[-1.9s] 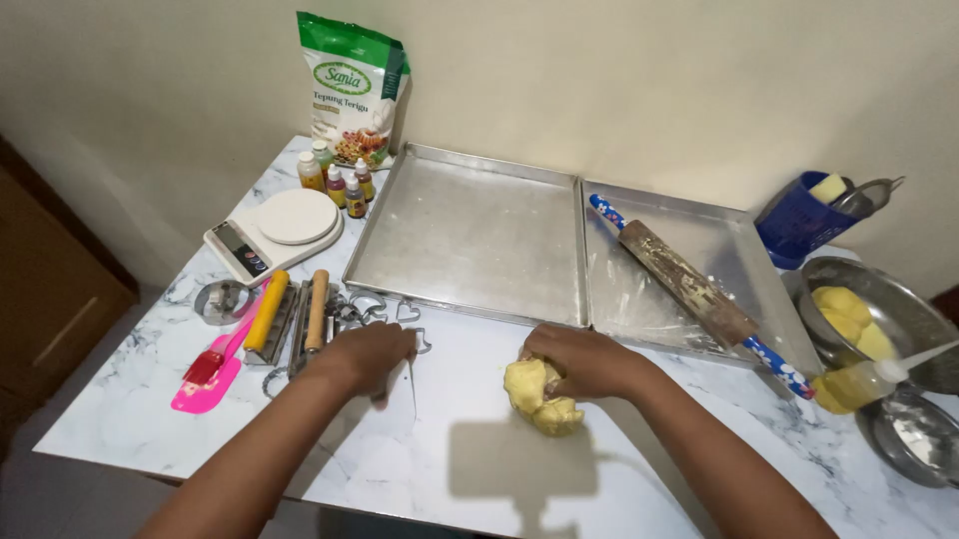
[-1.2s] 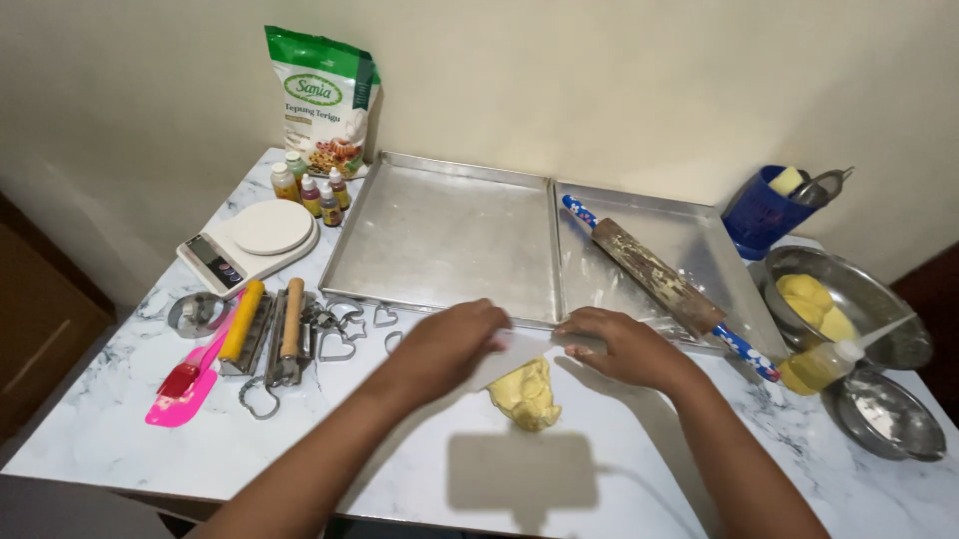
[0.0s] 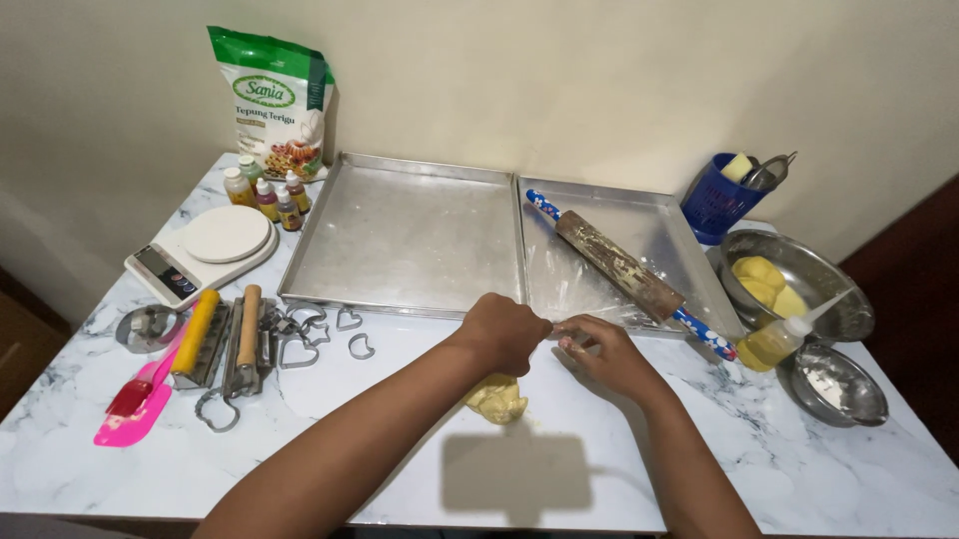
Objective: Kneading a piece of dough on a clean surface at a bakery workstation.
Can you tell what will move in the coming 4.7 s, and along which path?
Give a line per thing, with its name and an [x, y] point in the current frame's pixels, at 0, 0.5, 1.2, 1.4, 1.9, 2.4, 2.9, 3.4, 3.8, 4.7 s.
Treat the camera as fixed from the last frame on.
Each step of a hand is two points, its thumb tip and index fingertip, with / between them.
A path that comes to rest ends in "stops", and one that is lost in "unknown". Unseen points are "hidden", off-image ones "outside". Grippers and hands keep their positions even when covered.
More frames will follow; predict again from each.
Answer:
left hand: [513, 357]/[526, 344] [492, 366]/[505, 351] [507, 367]/[523, 352] [501, 366]/[514, 357] [502, 365]/[515, 355] [491, 378]/[498, 370] [513, 367]/[516, 360] [507, 369]/[512, 361] [502, 372]/[510, 360] [502, 376]/[508, 367]

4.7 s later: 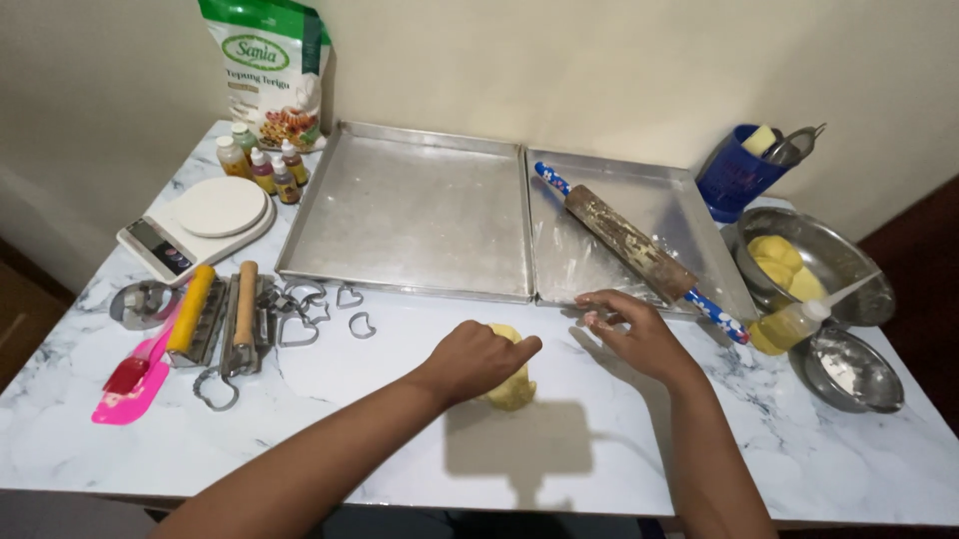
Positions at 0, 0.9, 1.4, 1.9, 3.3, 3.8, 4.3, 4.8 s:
yellow dough wedge: hidden hidden hidden hidden [464, 368] [515, 348] [620, 347] [612, 340]
left hand: [511, 356]/[518, 347] [515, 348]/[517, 346] [509, 354]/[515, 349] [498, 369]/[505, 361] [420, 256]/[420, 224] [408, 272]/[409, 236] [411, 276]/[412, 241] [395, 265]/[395, 234]
right hand: [584, 320]/[577, 301] [584, 320]/[577, 299] [582, 325]/[576, 306] [585, 327]/[578, 309] [469, 393]/[442, 367] [520, 355]/[505, 326] [642, 347]/[616, 317] [518, 413]/[499, 357]

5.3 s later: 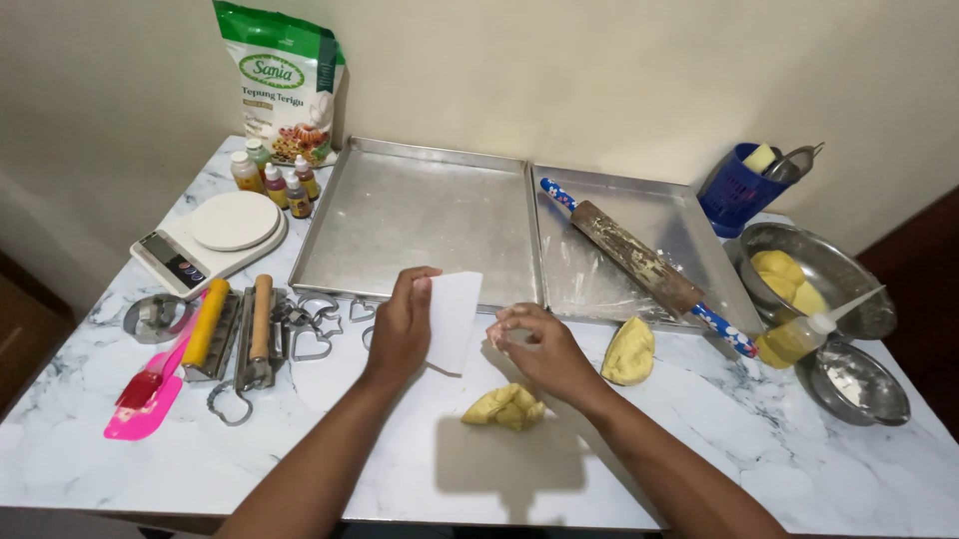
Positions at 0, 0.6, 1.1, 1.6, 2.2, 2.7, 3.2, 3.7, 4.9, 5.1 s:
white plastic dough scraper: [451, 320] [446, 309] [427, 299] [418, 294] [418, 297] [417, 296] [411, 292] [408, 288] stops
yellow dough lump: [505, 407] [505, 407] [485, 416] [552, 398] [569, 412] [532, 404] [560, 362] [491, 358] [493, 441] [529, 408]
left hand: [423, 280]/[436, 277] [411, 280]/[422, 278] [390, 271]/[402, 269] [381, 267]/[392, 265] [380, 269]/[391, 268] [379, 267]/[391, 268] [370, 265]/[384, 264] [365, 263]/[380, 259] stops
right hand: [494, 342]/[493, 336] [491, 386]/[486, 380] [497, 430]/[480, 416] [564, 409]/[535, 382] [604, 432]/[576, 408] [548, 418]/[513, 391] [570, 382]/[556, 354] [486, 372]/[479, 354] [533, 433]/[491, 452] [550, 412]/[513, 408]

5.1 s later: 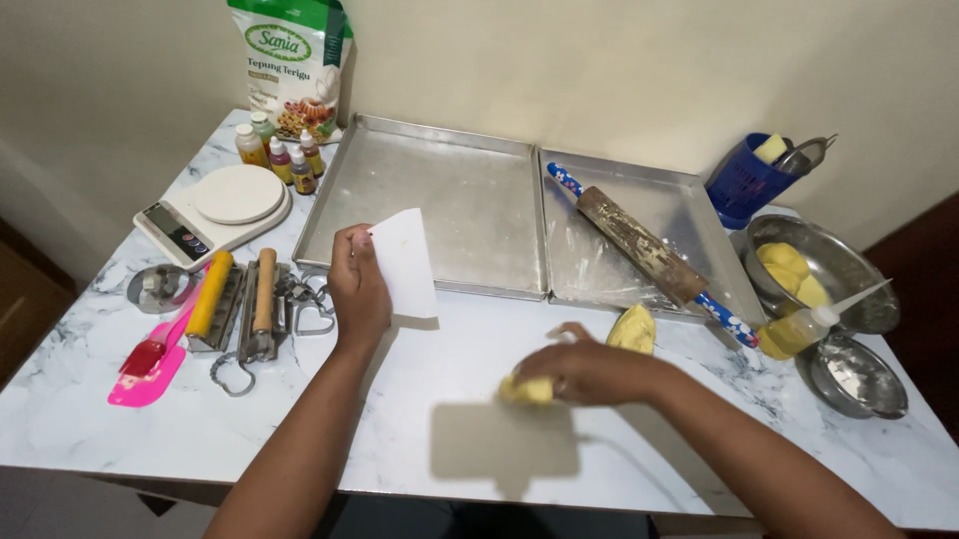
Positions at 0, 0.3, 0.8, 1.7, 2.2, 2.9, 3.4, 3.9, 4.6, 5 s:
yellow dough lump: [527, 389] [528, 333] [515, 373] [504, 350] [511, 374] [510, 358] [523, 354] [511, 334] [555, 422] [627, 402]
right hand: [547, 395]/[510, 389] [540, 344]/[525, 330] [534, 395]/[506, 368] [521, 370]/[497, 322] [533, 386]/[507, 348] [524, 356]/[501, 341] [527, 382]/[513, 347] [509, 353]/[504, 331] [576, 439]/[538, 423] [638, 422]/[630, 389]

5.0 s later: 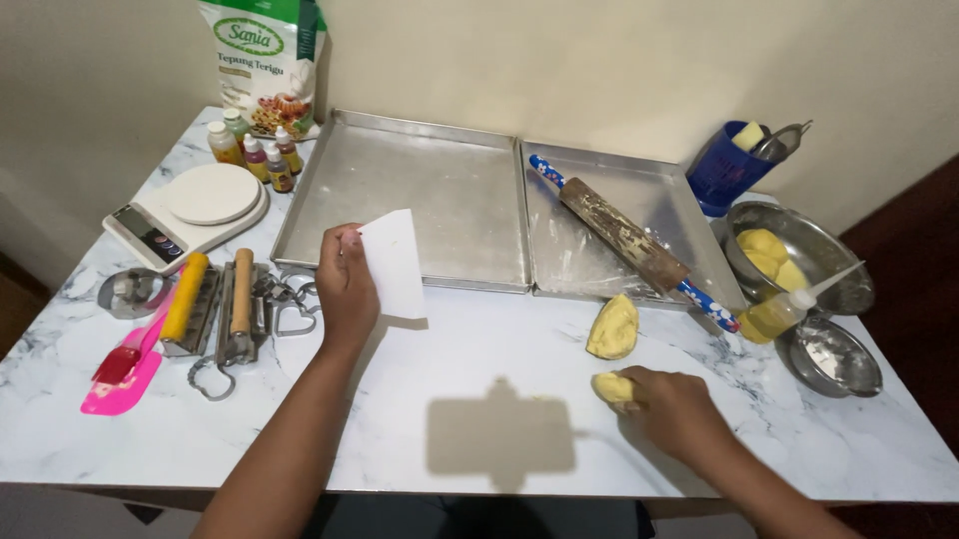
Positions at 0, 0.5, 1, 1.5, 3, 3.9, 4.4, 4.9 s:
yellow dough lump: [613, 388] [509, 404] [504, 358] [523, 367] [542, 378] [526, 384] [545, 406] [522, 424]
right hand: [624, 407]/[615, 375] [523, 418]/[509, 391] [512, 369]/[495, 360] [547, 396]/[521, 344] [567, 414]/[539, 364] [545, 381]/[535, 374] [560, 430]/[527, 368] [552, 432]/[516, 426]

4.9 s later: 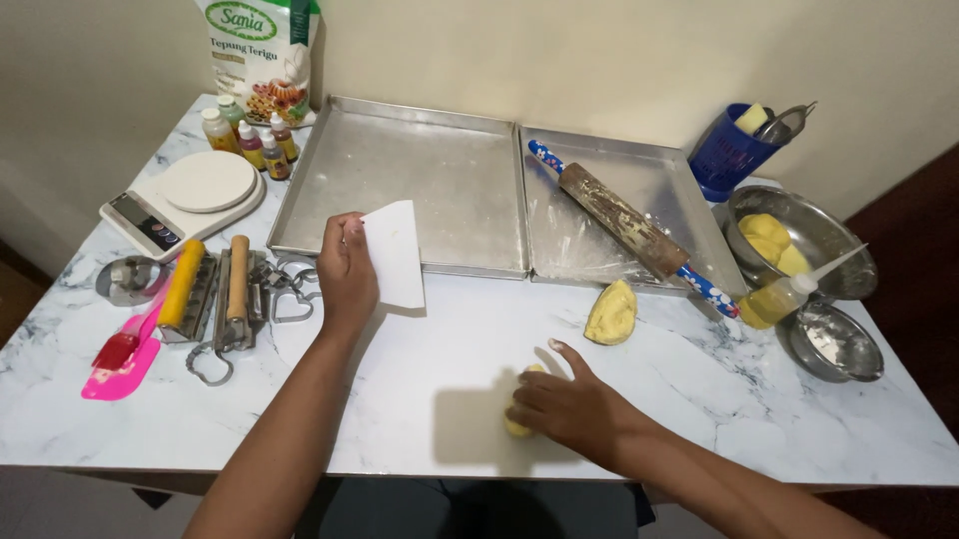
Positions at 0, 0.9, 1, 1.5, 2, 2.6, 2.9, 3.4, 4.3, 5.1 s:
white plastic dough scraper: [391, 255] [392, 256] [394, 258] [397, 257] [393, 258] [393, 256] [394, 256] [393, 257] [390, 260] [304, 230]
yellow dough lump: [521, 409] [514, 400] [537, 403] [671, 340] [582, 375] [658, 334] [610, 361] [552, 364] [553, 314] [550, 334]
yellow dough wedge: [611, 313] [611, 313] [611, 313] [611, 313] [611, 313] [611, 313] [611, 313] [611, 313] [589, 333] [574, 339]
left hand: [354, 223]/[367, 222] [354, 225]/[367, 225] [356, 225]/[368, 225] [360, 225]/[371, 226] [358, 227]/[367, 227] [357, 224]/[368, 228] [358, 225]/[369, 228] [360, 226]/[371, 228] [357, 226]/[368, 227] [274, 216]/[281, 194]
right hand: [551, 416]/[515, 411] [543, 403]/[514, 403] [559, 412]/[525, 399] [693, 351]/[671, 329] [603, 384]/[581, 375] [672, 346]/[656, 331] [638, 373]/[609, 360] [563, 374]/[542, 361] [569, 325]/[557, 287] [571, 327]/[560, 308]

